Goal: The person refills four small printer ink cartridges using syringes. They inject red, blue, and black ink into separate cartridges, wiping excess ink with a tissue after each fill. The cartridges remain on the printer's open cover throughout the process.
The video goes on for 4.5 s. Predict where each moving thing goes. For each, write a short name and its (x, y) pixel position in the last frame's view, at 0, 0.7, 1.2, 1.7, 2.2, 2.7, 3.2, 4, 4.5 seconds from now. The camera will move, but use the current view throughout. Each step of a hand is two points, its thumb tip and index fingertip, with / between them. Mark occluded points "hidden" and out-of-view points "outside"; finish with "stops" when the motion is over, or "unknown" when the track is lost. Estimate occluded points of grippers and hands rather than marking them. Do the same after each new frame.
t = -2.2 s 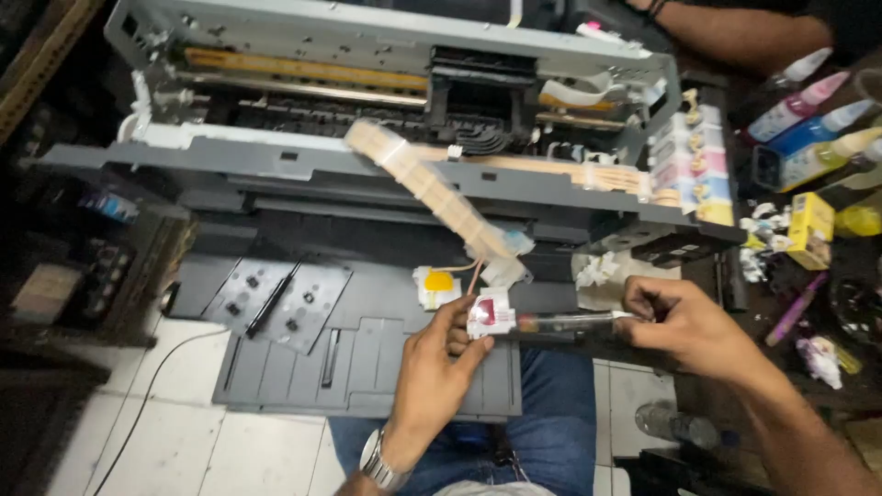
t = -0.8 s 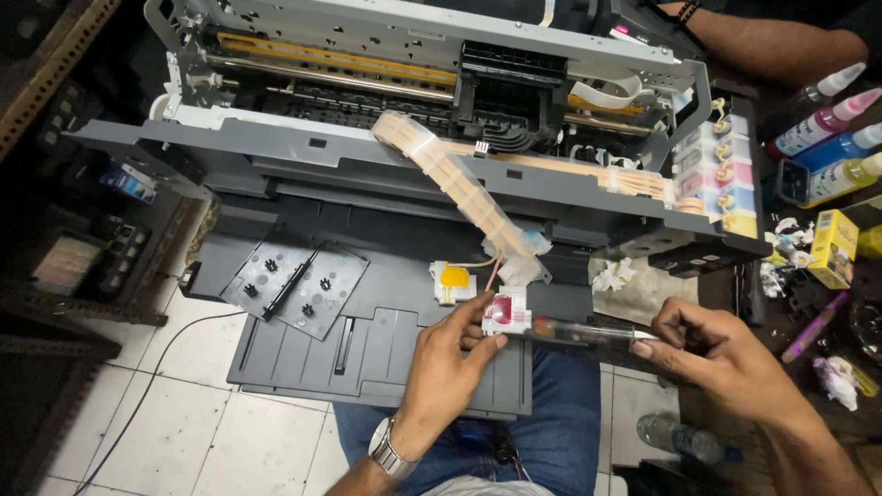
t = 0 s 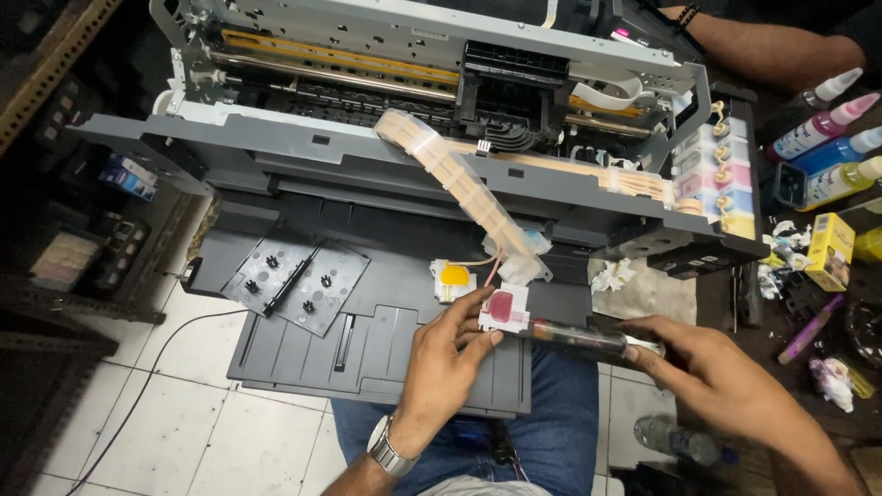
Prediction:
right hand: (633, 356)/(618, 328) (620, 369)/(625, 362) (628, 371)/(640, 368) (623, 358)/(622, 352) (620, 358)/(618, 355) (620, 363)/(623, 355) (622, 365)/(624, 358) (623, 362)/(639, 360) (622, 369)/(655, 369)

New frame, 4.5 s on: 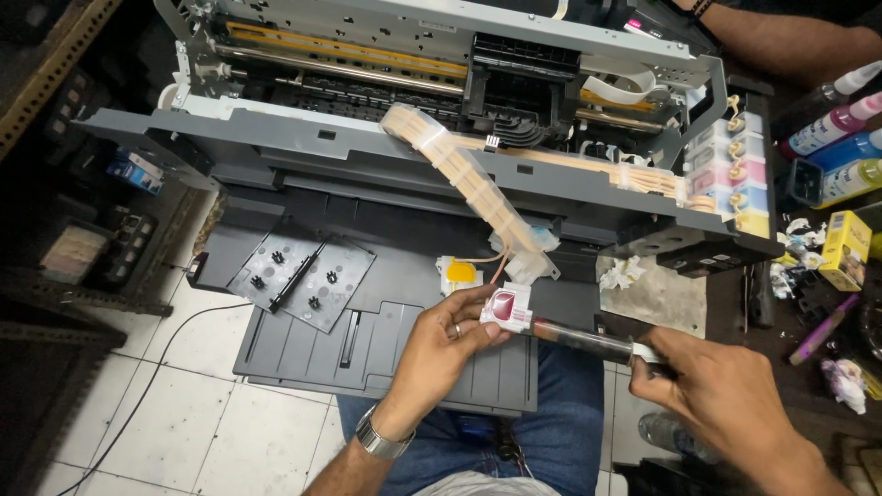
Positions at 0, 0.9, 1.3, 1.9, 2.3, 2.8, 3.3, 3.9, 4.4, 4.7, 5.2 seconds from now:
red-tipped syringe: (593, 343) (616, 338) (615, 334) (615, 328) (619, 314) stops
right hand: (630, 368)/(664, 368) (665, 358)/(669, 340) (652, 355)/(695, 337) (645, 351)/(683, 331) (659, 355)/(652, 294) (626, 324)/(632, 296) (624, 312)/(639, 300) (702, 317)/(664, 314) (696, 301)/(662, 309) (697, 305)/(658, 314) (702, 314)/(658, 318)

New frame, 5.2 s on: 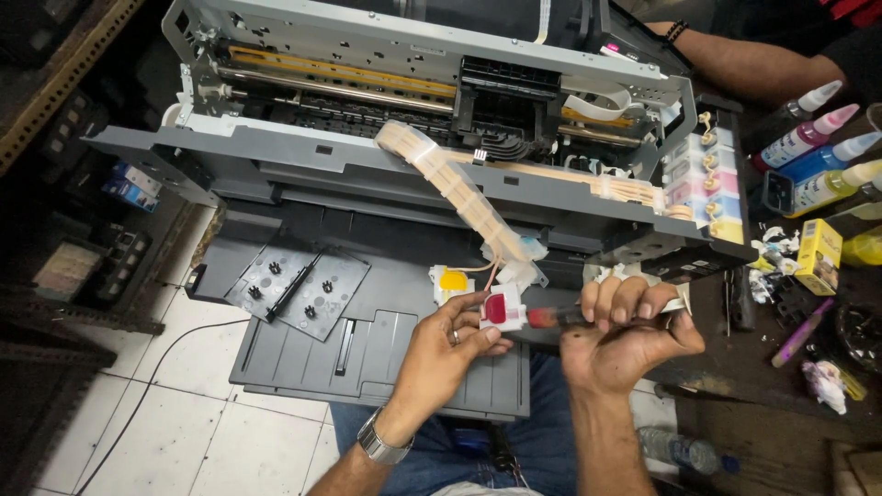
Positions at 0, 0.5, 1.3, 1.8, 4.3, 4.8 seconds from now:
magenta ink cartridge: (503, 309) (497, 304) (494, 300) (493, 298) (487, 295) (483, 298)
red-tipped syringe: (604, 313) (597, 295) (601, 293) (601, 294) hidden hidden
left hand: (499, 331)/(494, 296) (489, 328)/(486, 292) (488, 321)/(484, 288) (485, 320)/(479, 286) (465, 312)/(473, 282) (466, 313)/(479, 285)
right hand: (683, 314)/(643, 320) (601, 297)/(632, 241) (601, 310)/(622, 258) (599, 303)/(628, 257) unknown

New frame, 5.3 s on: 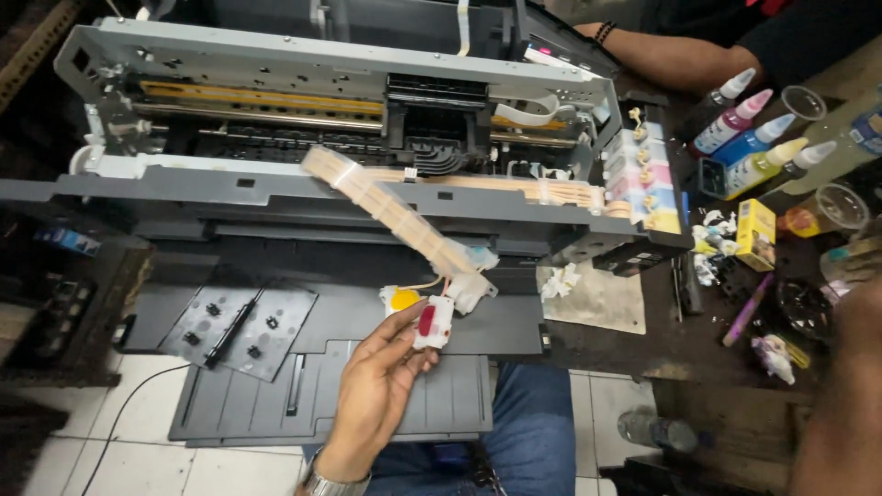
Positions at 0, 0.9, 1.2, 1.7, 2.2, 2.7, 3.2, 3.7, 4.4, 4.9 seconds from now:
crumpled white tissue: (560, 281) (560, 281) (560, 281) (549, 285) (492, 344) (459, 350) (472, 336) (463, 344) (472, 344) (518, 343)
left hand: (413, 333)/(426, 305) (413, 335)/(426, 306) (414, 336)/(428, 307) (417, 334)/(430, 305) (425, 338)/(432, 306) (425, 337)/(432, 303) (425, 336)/(432, 305) (431, 340)/(430, 305) (431, 337)/(429, 301) (408, 330)/(413, 292)
right hand: (829, 271)/(878, 233) (576, 333)/(579, 311) (574, 317)/(588, 287) (547, 306)/(565, 280) (505, 353)/(506, 325) (469, 344)/(464, 334) (477, 338)/(483, 326) (463, 348)/(472, 321) (468, 345)/(475, 323) (523, 337)/(510, 316)

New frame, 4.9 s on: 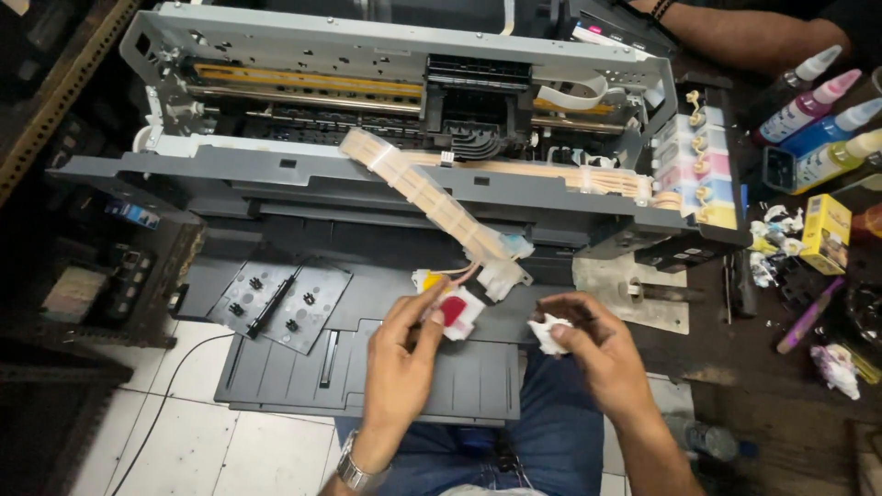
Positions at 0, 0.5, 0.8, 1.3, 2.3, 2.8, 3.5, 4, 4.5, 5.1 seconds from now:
magenta ink cartridge: (459, 313) (447, 312) hidden hidden (428, 313) (438, 321) stops
crumpled white tissue: (550, 333) (531, 291) (573, 294) (541, 324) (568, 303) (554, 353) (576, 367) (583, 362) (562, 336) (734, 297)
cyan ink cartridge: (515, 245) (515, 245) (515, 245) (515, 245) (531, 265) (523, 300) (531, 322) (525, 322) stops
translucent gray ink cartridge: (499, 277) (500, 277) (526, 283) (498, 295) (488, 288) stops
left hand: (439, 314)/(445, 277) (437, 314)/(427, 275) (457, 329)/(460, 302) (469, 329)/(471, 306) (484, 340)/(490, 317) (517, 347)/(510, 302) (509, 332)/(507, 307) (506, 335)/(504, 304) (503, 332)/(499, 300) (501, 331)/(494, 298)
right hand: (555, 328)/(543, 307) (485, 308)/(524, 268) (543, 285)/(539, 283) (505, 334)/(510, 297) (536, 287)/(547, 276) (518, 328)/(528, 317) (538, 350)/(543, 333) (557, 350)/(555, 328) (566, 339)/(582, 329) (733, 315)/(747, 279)

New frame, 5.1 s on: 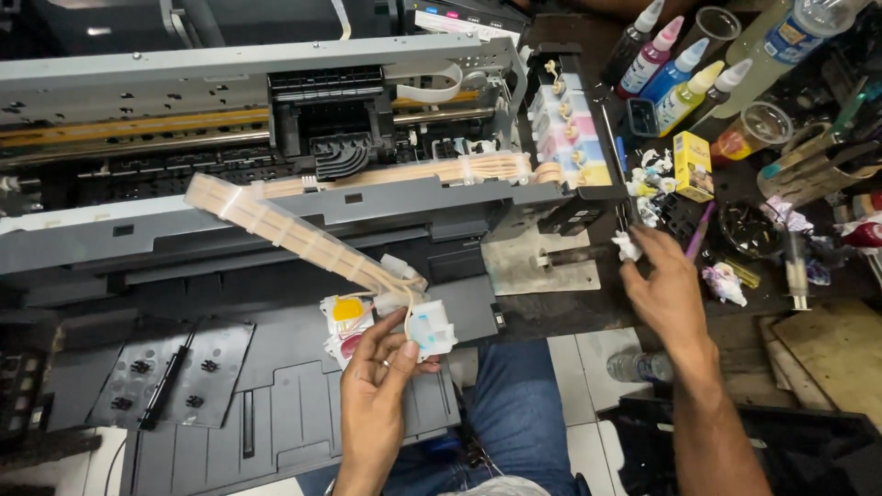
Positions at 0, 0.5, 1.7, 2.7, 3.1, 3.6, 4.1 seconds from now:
crumpled white tissue: (626, 245) hidden (507, 326) (512, 313) (494, 314) (593, 266) (590, 253)
dark ink-stained syringe: (569, 255) (572, 253) (484, 332) (473, 336) (460, 332) (450, 331) (463, 324)
left hand: (412, 344)/(402, 309) (414, 342)/(396, 305) (473, 350)/(468, 318) (471, 351)/(458, 321) (457, 351)/(446, 321) (448, 352)/(435, 321) (452, 351)/(439, 309)
right hand: (628, 262)/(632, 226) (596, 269)/(593, 234) (512, 343)/(492, 310) (505, 324)/(506, 300) (491, 318)/(486, 302) (587, 270)/(593, 257) (551, 335)/(555, 321)

